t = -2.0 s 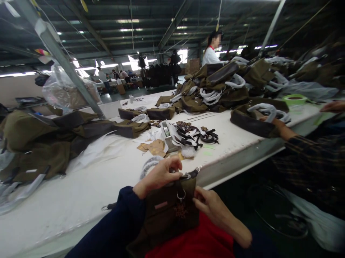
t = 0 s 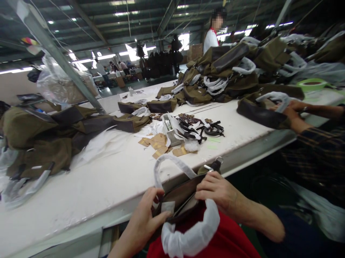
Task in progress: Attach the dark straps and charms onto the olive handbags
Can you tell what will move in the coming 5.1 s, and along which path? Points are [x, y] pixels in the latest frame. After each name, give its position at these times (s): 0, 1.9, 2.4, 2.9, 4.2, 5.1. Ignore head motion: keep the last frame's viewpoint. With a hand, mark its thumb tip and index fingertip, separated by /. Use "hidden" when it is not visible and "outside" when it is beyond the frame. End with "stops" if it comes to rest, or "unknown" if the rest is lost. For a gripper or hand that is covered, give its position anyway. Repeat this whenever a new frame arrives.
olive handbag with wrapped handles: [183, 201] [196, 214] [197, 221] [196, 220] [193, 231] [198, 212]
left hand: [165, 210]/[164, 199] [178, 202]/[180, 205] [174, 196]/[172, 204] [175, 198]/[174, 206] [176, 220]/[177, 212] [173, 208]/[172, 204]

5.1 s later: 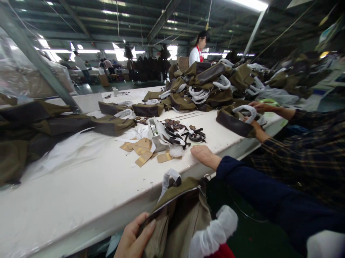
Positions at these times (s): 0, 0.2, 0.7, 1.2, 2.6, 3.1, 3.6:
olive handbag with wrapped handles: [181, 221] [179, 222] [178, 223] [177, 243] [182, 231] [183, 234] [184, 237]
small green tape piece: [195, 151] [195, 150] [194, 151] [152, 245] hidden hidden hidden
left hand: [155, 220]/[155, 215] [155, 219]/[155, 216] [157, 221]/[160, 219] [153, 220]/[156, 226] [158, 218]/[161, 225] [158, 216]/[162, 224] [164, 218]/[166, 226]
right hand: [193, 155]/[194, 153] [198, 154]/[198, 152] [200, 150]/[200, 152] [164, 233]/[165, 242] [172, 248]/[175, 236] [180, 230]/[181, 231] [178, 223]/[168, 221]

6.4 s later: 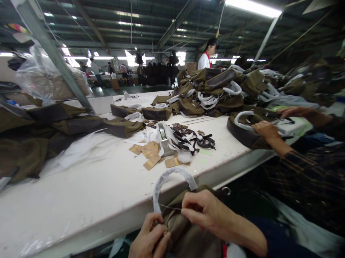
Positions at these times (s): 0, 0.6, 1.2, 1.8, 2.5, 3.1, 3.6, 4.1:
olive handbag with wrapped handles: [191, 226] [190, 239] [188, 237] [187, 243] [187, 244] stops
left hand: [168, 233]/[169, 240] [166, 232]/[169, 242] [164, 231]/[164, 236] [171, 236]/[170, 240] [163, 227]/[165, 236] [164, 226]/[165, 237] [165, 231]/[165, 244] [160, 246]/[166, 245]
right hand: [185, 212]/[190, 218] [190, 227]/[191, 230] [199, 232]/[200, 234] [181, 219]/[185, 220] [174, 229]/[175, 235] [177, 233]/[181, 238] [168, 238]/[172, 241] [170, 244]/[172, 244]

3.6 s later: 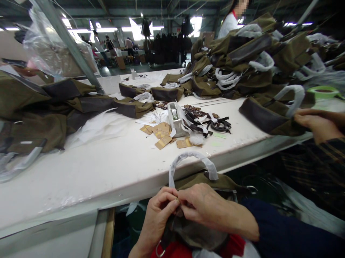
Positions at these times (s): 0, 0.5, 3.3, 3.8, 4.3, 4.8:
olive handbag with wrapped handles: [202, 217] [201, 216] hidden hidden [217, 180] [194, 195]
coiled dark strap: [220, 125] [220, 125] [224, 121] [224, 114] [165, 113] [140, 162]
left hand: [179, 202]/[178, 211] [174, 212]/[178, 213] [216, 118]/[220, 123] [218, 116]/[219, 117] [168, 125]/[162, 124] [154, 168]/[153, 159]

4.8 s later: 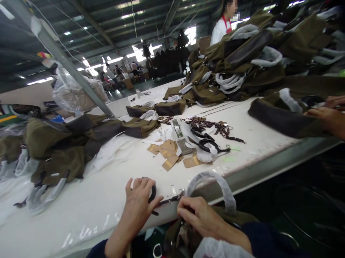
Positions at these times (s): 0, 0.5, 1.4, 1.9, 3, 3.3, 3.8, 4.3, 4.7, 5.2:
olive handbag with wrapped handles: [208, 233] [205, 231] [197, 230] [194, 229] [190, 228] [190, 228] [190, 226] [194, 227] [194, 226] [195, 224]
coiled dark strap: [147, 191] [144, 189] [141, 187] [141, 186] [140, 188] [140, 188] [140, 189] [141, 188] stops
left hand: [161, 196]/[159, 186] [169, 191]/[172, 190] [174, 193]/[174, 197] [172, 190]/[173, 196] [174, 192]/[174, 198] [174, 192]/[173, 198] [173, 191]/[173, 196] [174, 192]/[174, 198] [175, 190]/[174, 196] [174, 187]/[175, 194]
right hand: [180, 211]/[182, 217] [183, 201]/[183, 208] [178, 198]/[179, 206] [188, 196]/[193, 202] [174, 188]/[176, 194] [174, 191]/[177, 198] [173, 190]/[178, 200] [174, 192]/[178, 202] [175, 188]/[178, 191] [176, 188]/[178, 194]

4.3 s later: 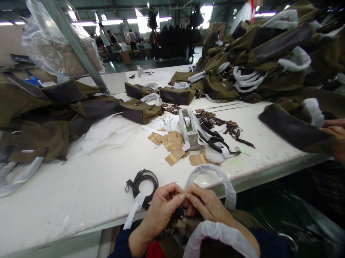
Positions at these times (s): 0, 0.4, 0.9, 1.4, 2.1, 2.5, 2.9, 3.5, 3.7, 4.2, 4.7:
coiled dark strap: [144, 186] [146, 185] [146, 184] [146, 185] [145, 195] [149, 191] [150, 189] [149, 187] stops
white paper strip: [135, 210] [135, 210] [135, 210] [135, 210] [140, 198] [147, 192] stops
left hand: [186, 196]/[185, 202] [187, 193]/[185, 200] [186, 189]/[185, 196] [189, 190]/[187, 197] [137, 199]/[142, 191] [140, 200]/[146, 193] [142, 200]/[147, 193] [144, 200]/[147, 194] [144, 200]/[148, 195] [145, 194]/[146, 197] [145, 195]/[147, 197]
right hand: [187, 196]/[188, 205] [188, 192]/[187, 192] [189, 191]/[188, 196] [188, 191]/[188, 196] [134, 189]/[129, 191] [141, 182]/[140, 183] [148, 172]/[148, 173] [150, 184]/[154, 192] [145, 181]/[148, 190] [154, 182]/[145, 181] [156, 192]/[152, 194]

